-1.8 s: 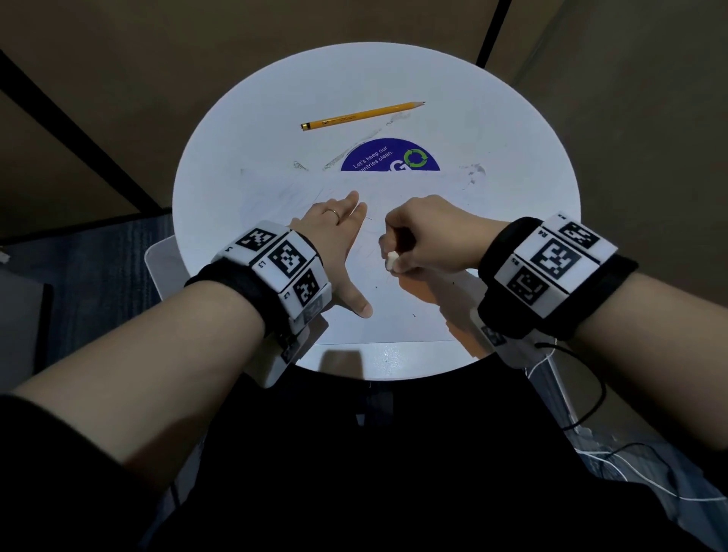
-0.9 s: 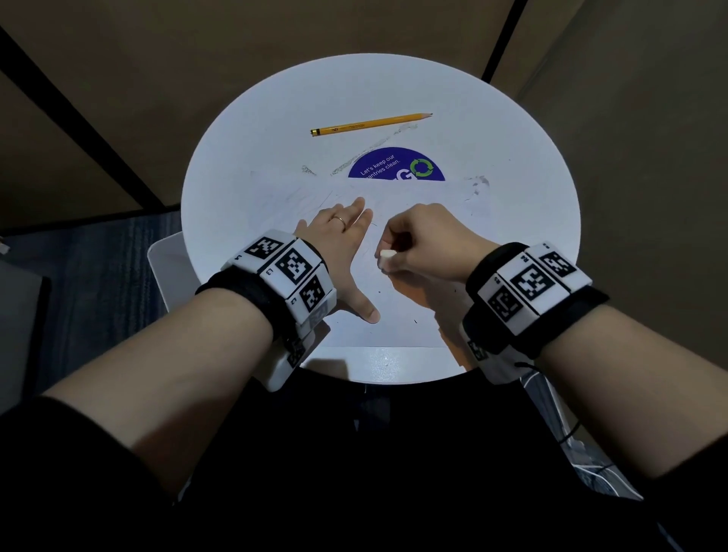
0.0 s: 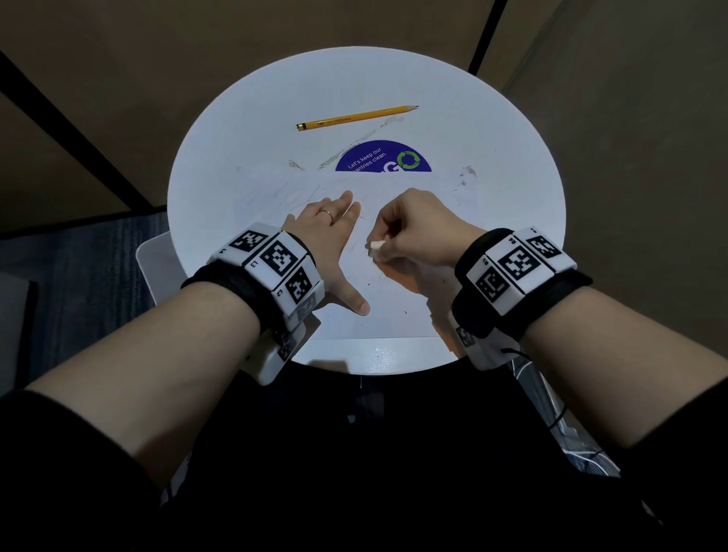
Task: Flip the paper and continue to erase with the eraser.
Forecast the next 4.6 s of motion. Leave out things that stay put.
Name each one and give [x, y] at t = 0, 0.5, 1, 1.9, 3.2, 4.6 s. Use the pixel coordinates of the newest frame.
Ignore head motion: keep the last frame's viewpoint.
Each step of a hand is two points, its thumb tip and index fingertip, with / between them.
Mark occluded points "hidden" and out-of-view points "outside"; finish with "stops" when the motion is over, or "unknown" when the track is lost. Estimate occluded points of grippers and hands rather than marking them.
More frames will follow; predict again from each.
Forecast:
small white eraser: [375, 247] [375, 236] [372, 260] [377, 245] [382, 230] [378, 282]
left hand: [364, 310]/[356, 201] [365, 309]/[358, 201] [364, 311]/[357, 202] [364, 309]/[356, 200] [366, 271]/[357, 197] [357, 311]/[353, 213]
right hand: [373, 247]/[374, 246] [371, 237]/[375, 234] [372, 263]/[374, 259] [374, 247]/[375, 245] [385, 236]/[386, 226] [377, 288]/[380, 279]

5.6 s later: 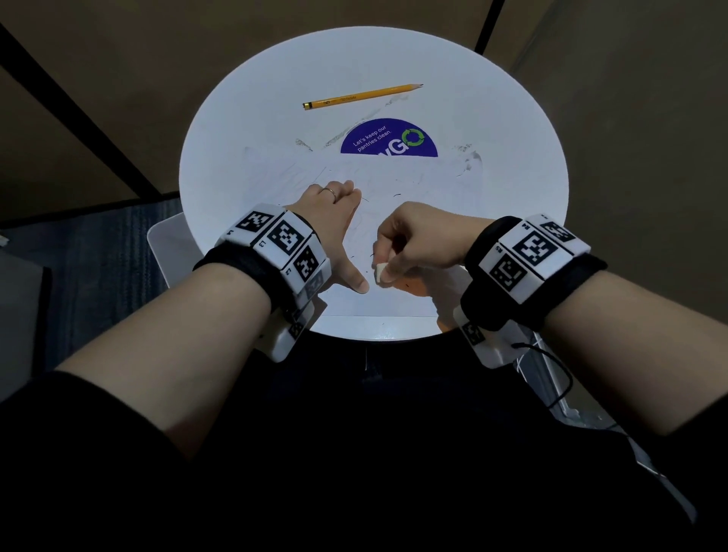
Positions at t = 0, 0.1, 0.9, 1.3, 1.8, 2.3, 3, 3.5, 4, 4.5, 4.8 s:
small white eraser: [381, 273] [380, 262] [373, 257] [373, 248] [369, 224] [374, 180] [365, 165] [348, 199] [358, 163] [353, 175] [352, 171]
left hand: [363, 285]/[356, 187] [363, 286]/[355, 188] [348, 274]/[328, 182] [350, 278]/[338, 180] [355, 281]/[346, 175] [357, 281]/[337, 175] [354, 262]/[339, 170] [353, 265]/[340, 173] [353, 265]/[338, 170] [353, 265]/[337, 162] [353, 265]/[337, 161]
right hand: [381, 274]/[382, 267] [380, 268]/[381, 261] [372, 265]/[368, 252] [368, 253]/[369, 245] [367, 232]/[369, 223] [372, 184]/[371, 180] [361, 171]/[363, 170] [348, 202]/[352, 196] [356, 171]/[359, 168] [351, 180]/[352, 176] [352, 172]/[353, 171]

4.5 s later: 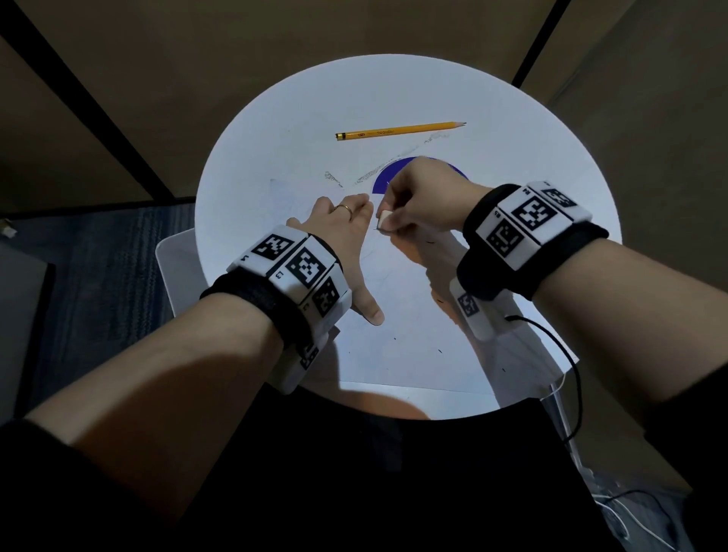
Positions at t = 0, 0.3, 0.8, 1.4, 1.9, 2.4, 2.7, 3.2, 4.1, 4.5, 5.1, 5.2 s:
small white eraser: [384, 220] [384, 214] [387, 189] [380, 200] [378, 210] [386, 214] [386, 212] [381, 224] [380, 241] [387, 213] [382, 215] [377, 238]
right hand: [382, 224]/[384, 221] [384, 215]/[385, 213] [386, 187]/[386, 188] [379, 200]/[383, 199] [376, 210]/[378, 206] [385, 218]/[392, 211] [385, 218]/[390, 211] [382, 232]/[387, 224] [379, 247]/[383, 238] [389, 213]/[391, 206] [380, 215]/[385, 211] [375, 239]/[379, 231]

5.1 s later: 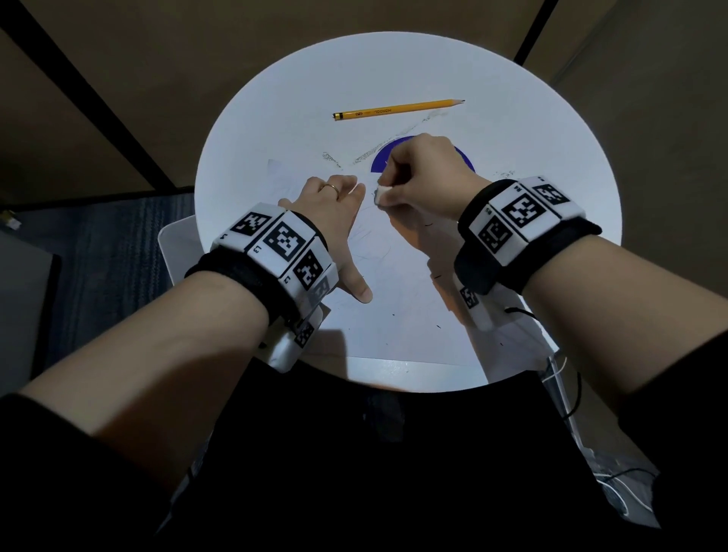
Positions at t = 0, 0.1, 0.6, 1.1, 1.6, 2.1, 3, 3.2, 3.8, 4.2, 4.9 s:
small white eraser: [381, 195] [376, 217] [378, 215] [378, 223] [466, 231] [505, 204] [462, 168] [448, 190] [426, 194] [432, 172] [439, 148]
white sheet of paper: [383, 262] [383, 262] [383, 262] [383, 262] [385, 264] [404, 258] [420, 236] stops
left hand: [363, 299]/[360, 186] [364, 302]/[360, 187] [366, 298]/[361, 181] [365, 301]/[360, 180] [365, 287]/[358, 192] [366, 246]/[353, 184] [404, 264]/[417, 167] [409, 272]/[427, 171] [408, 271]/[414, 162] [408, 271]/[413, 159] [409, 271]/[399, 153]
right hand: [379, 195]/[384, 190] [374, 218]/[378, 210] [375, 220]/[380, 212] [377, 227]/[384, 220] [468, 238]/[464, 231] [509, 211]/[516, 208] [463, 160]/[465, 163] [443, 183]/[452, 186] [433, 180]/[439, 185] [431, 169]/[440, 169] [440, 144]/[443, 142]

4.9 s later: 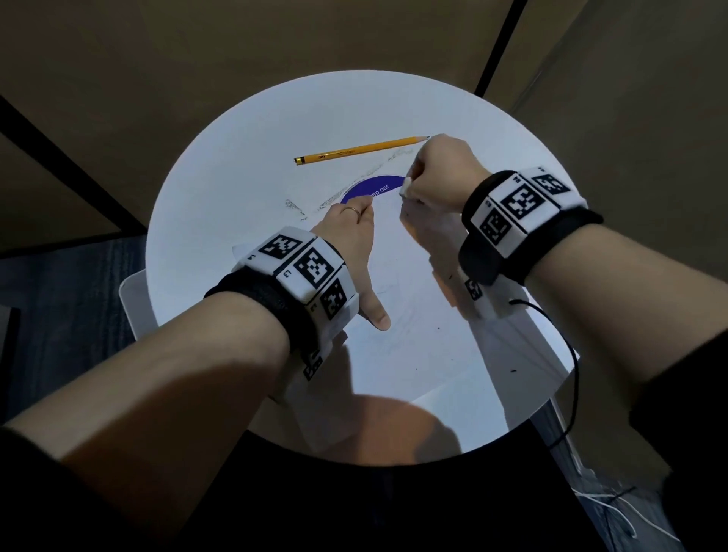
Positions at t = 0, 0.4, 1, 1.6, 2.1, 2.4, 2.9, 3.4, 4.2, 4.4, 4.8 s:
small white eraser: [406, 188] [371, 201] [421, 231] [404, 269] [402, 262] [396, 277] [398, 273] [398, 272] [399, 291] [402, 269] [405, 291]
left hand: [384, 323]/[365, 196] [382, 323]/[361, 192] [387, 333]/[376, 214] [376, 341]/[373, 220] stops
right hand: [407, 184]/[410, 181] [378, 191]/[383, 190] [415, 234]/[416, 230] [398, 277]/[407, 268] [398, 270]/[406, 266] [394, 283]/[404, 278] [392, 279]/[402, 275] [395, 278]/[403, 274] [399, 297]/[405, 291] [400, 277]/[408, 273] [408, 295]/[415, 290]

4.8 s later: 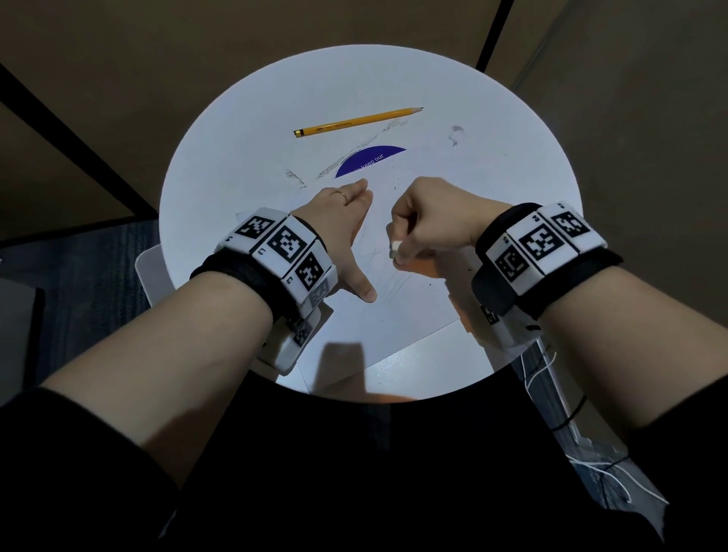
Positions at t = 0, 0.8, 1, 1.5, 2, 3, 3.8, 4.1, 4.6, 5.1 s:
small white eraser: [396, 249] [401, 223] [395, 241] [399, 211] [434, 183] [366, 190] [326, 192] [323, 207] [325, 193] [318, 226]
white sheet of paper: [379, 246] [379, 246] [379, 246] [379, 246] [379, 246] [362, 252] stops
left hand: [370, 296]/[367, 186] [370, 295]/[367, 185] [370, 296]/[368, 186] [369, 294]/[367, 185] [368, 295]/[353, 179] [335, 274]/[315, 199] [321, 291]/[306, 205] [320, 293]/[306, 203] [322, 291]/[308, 200] [322, 293]/[309, 215]
right hand: [400, 253]/[406, 248] [399, 231]/[408, 226] [394, 249]/[402, 244] [398, 206]/[412, 206] [424, 201]/[444, 175] [368, 190]/[365, 183] [324, 195]/[325, 192] [326, 208]/[322, 204] [324, 193]/[323, 189] [320, 223]/[319, 223]

